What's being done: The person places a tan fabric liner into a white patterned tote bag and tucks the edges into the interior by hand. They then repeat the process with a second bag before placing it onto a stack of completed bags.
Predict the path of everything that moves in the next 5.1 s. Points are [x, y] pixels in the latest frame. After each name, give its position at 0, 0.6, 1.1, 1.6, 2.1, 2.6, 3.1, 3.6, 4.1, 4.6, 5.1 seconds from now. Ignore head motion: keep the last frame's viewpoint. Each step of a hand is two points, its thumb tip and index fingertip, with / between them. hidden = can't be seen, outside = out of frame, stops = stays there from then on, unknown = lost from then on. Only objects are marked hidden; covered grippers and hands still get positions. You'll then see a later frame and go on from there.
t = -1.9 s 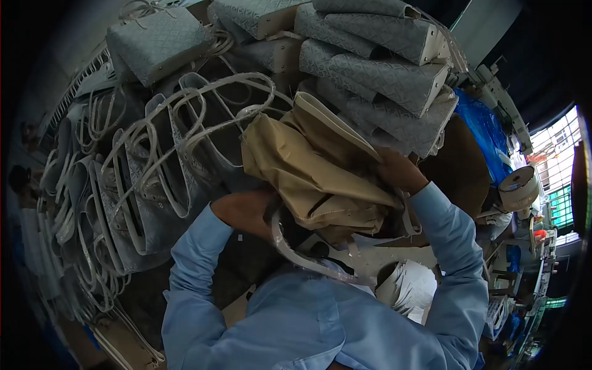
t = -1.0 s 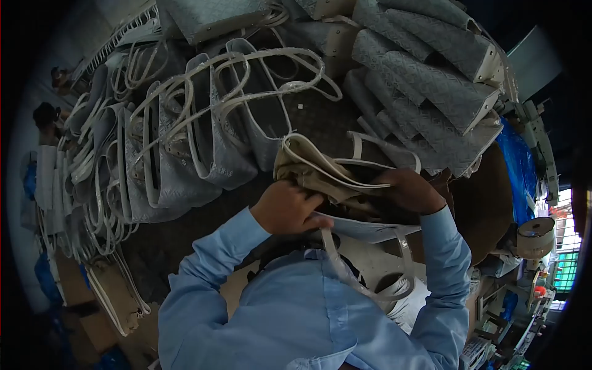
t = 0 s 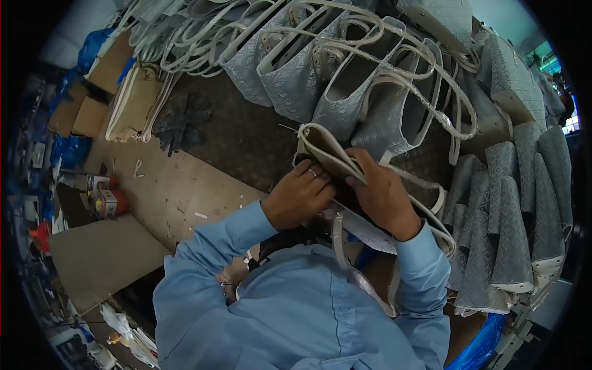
white patterned tote bag: [368, 229] [355, 219] [357, 217] [373, 206] [369, 195] [373, 200] [382, 206] [373, 196] [370, 201] [365, 213] [373, 215]
tan fabric liner: [338, 165] [352, 195] [358, 197] [382, 202] [385, 194] [386, 204] [393, 209] [377, 193] [380, 201] [374, 212] [389, 211]
left hand: [322, 200]/[330, 189] [325, 189]/[300, 147] [313, 185]/[308, 149] [316, 195]/[313, 155] [318, 195]/[314, 152] [317, 158]/[319, 155] [320, 158]/[319, 155] [321, 164]/[309, 161] [302, 165]/[320, 175] [298, 173]/[305, 168] [290, 196]/[292, 183]
right hand: [353, 181]/[350, 156] [354, 203]/[360, 197] [336, 190]/[339, 182] [329, 183]/[339, 187] [327, 178]/[337, 183] [326, 178]/[333, 183] [327, 175]/[337, 183] [326, 206]/[364, 175] [325, 213]/[349, 211] [341, 229]/[359, 223] [342, 223]/[362, 218]

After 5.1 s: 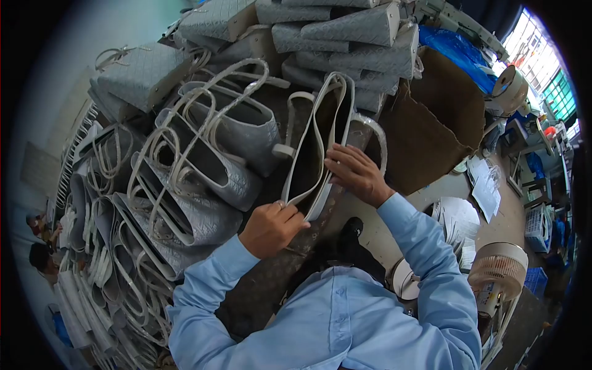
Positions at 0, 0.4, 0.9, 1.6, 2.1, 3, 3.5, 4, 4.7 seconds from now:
white patterned tote bag: [326, 153] [313, 179] [320, 175] [310, 162] [306, 160] [302, 156] [314, 147] [312, 161] [321, 155]
tan fabric liner: [322, 139] [302, 164] [318, 129] [302, 159] [306, 151] [303, 150] [303, 143] [305, 152] [316, 145]
left hand: [306, 225]/[294, 222] [261, 272]/[256, 261] [325, 142]/[316, 128] [306, 177]/[279, 181] [293, 153]/[283, 169] [341, 132]/[320, 129] [317, 129]/[320, 118] [321, 134]/[322, 122] [332, 130]/[334, 116]
right hand: [333, 182]/[327, 162] [334, 223]/[328, 182] [331, 131]/[329, 118] [333, 131]/[320, 108] [336, 125]/[318, 106] [299, 107]/[301, 120] [352, 123]/[340, 115] [353, 125]/[345, 120] [351, 128]/[347, 120]

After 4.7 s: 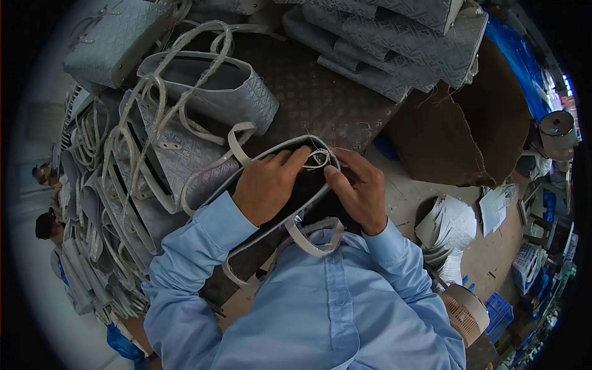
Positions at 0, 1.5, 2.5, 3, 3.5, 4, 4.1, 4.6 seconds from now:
white patterned tote bag: [270, 211] [279, 193] [270, 209] [266, 210] [267, 212] [271, 214] [273, 208] [243, 211]
tan fabric liner: [268, 192] [280, 184] [261, 202] [259, 201] [260, 205] [267, 209] [311, 167] [235, 211]
left hand: [299, 167]/[308, 146] [302, 174]/[313, 151] [312, 152]/[325, 136] [320, 162]/[333, 151] [326, 163]/[325, 157] [328, 161]/[315, 147] [310, 187]/[297, 159] [335, 171]/[323, 170]
right hand: [328, 172]/[329, 153] [327, 177]/[336, 159] [330, 160]/[338, 160] [335, 163]/[338, 164] [338, 167]/[340, 166] [341, 160]/[352, 172] [357, 156]/[360, 164] [334, 160]/[324, 153]

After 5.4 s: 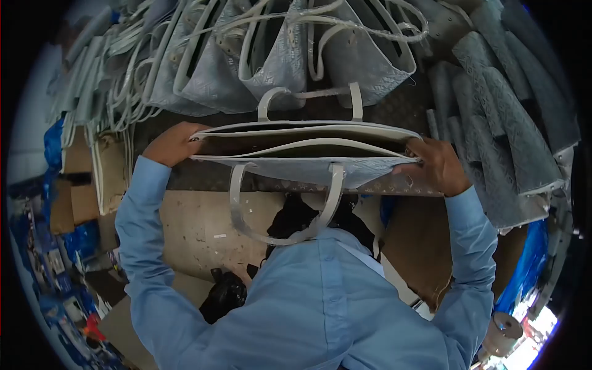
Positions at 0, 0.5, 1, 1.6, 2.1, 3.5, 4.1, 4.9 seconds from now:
white patterned tote bag: [305, 157] [291, 155] [293, 162] [296, 160] [300, 163] [323, 159] [341, 155] [315, 154]
tan fabric liner: [305, 143] [307, 137] [306, 143] [308, 143] [309, 144] [328, 146] [344, 146] [311, 145]
left hand: [208, 144]/[216, 139] [280, 152]/[286, 142] [281, 147]/[303, 144] [274, 153]/[299, 158] [273, 163]/[295, 162] [333, 181]/[331, 172] [381, 199]/[366, 188] [390, 202]/[383, 189]
right hand: [398, 174]/[408, 150] [329, 181]/[328, 161] [317, 175]/[321, 165] [317, 173]/[324, 161] [314, 174]/[317, 166] [370, 188]/[366, 172] [401, 140]/[404, 141] [398, 141]/[401, 141]

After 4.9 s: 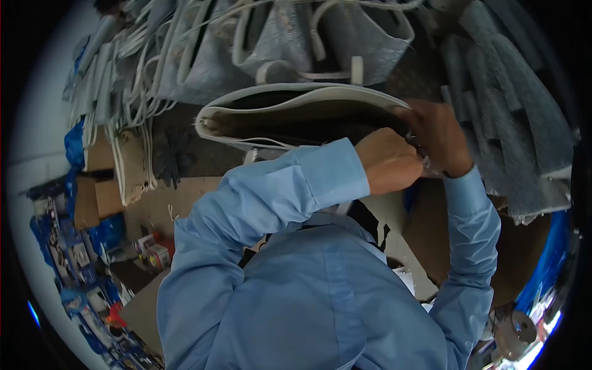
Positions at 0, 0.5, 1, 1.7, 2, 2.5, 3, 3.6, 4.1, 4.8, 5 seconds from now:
white patterned tote bag: [310, 129] [293, 139] [278, 135] [270, 140] [280, 137] [283, 142] [294, 145] [292, 142] [285, 137] [297, 134] [299, 125]
tan fabric liner: [305, 120] [296, 124] [282, 131] [270, 134] [282, 135] [289, 131] [295, 130] [293, 127] [280, 125] [294, 121] [299, 114]
left hand: [395, 180]/[386, 165] [249, 149]/[266, 142] [232, 160]/[254, 156] [230, 170]/[236, 157] [213, 163]/[215, 150] [255, 119]/[256, 84] [273, 114]/[273, 80] [258, 112]/[259, 81] [220, 108]/[237, 103] [241, 111]/[244, 108] [234, 107]/[240, 104]
right hand: [397, 111]/[403, 113] [283, 164]/[288, 145] [278, 170]/[277, 154] [264, 175]/[253, 155] [327, 175]/[325, 153] [316, 96]/[313, 80] [304, 107]/[314, 94] [305, 96]/[312, 83] [310, 94]/[313, 84] [309, 95]/[312, 82] [370, 81]/[371, 65]

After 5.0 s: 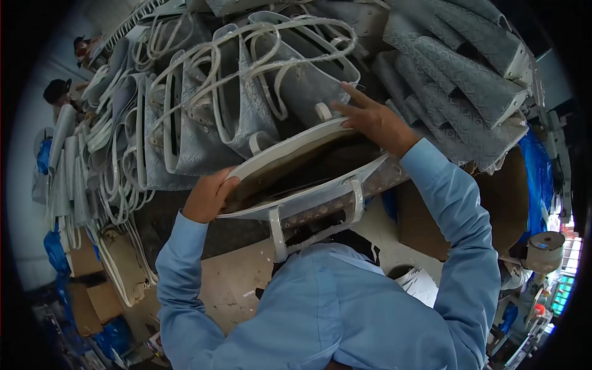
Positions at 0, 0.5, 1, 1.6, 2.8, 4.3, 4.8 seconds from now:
white patterned tote bag: [301, 180] [318, 173] [315, 186] [304, 184] [313, 188] hidden outside
tan fabric liner: [298, 171] [323, 160] [314, 175] [300, 172] [313, 170] hidden hidden
left hand: [239, 181]/[240, 177] [298, 151]/[294, 135] [242, 186]/[235, 152] [208, 188]/[218, 170] [267, 200]/[253, 185] unknown
right hand: [343, 125]/[340, 112] [363, 130]/[362, 125] [385, 142]/[371, 131] [405, 134]/[389, 122] [361, 178]/[352, 145] unknown

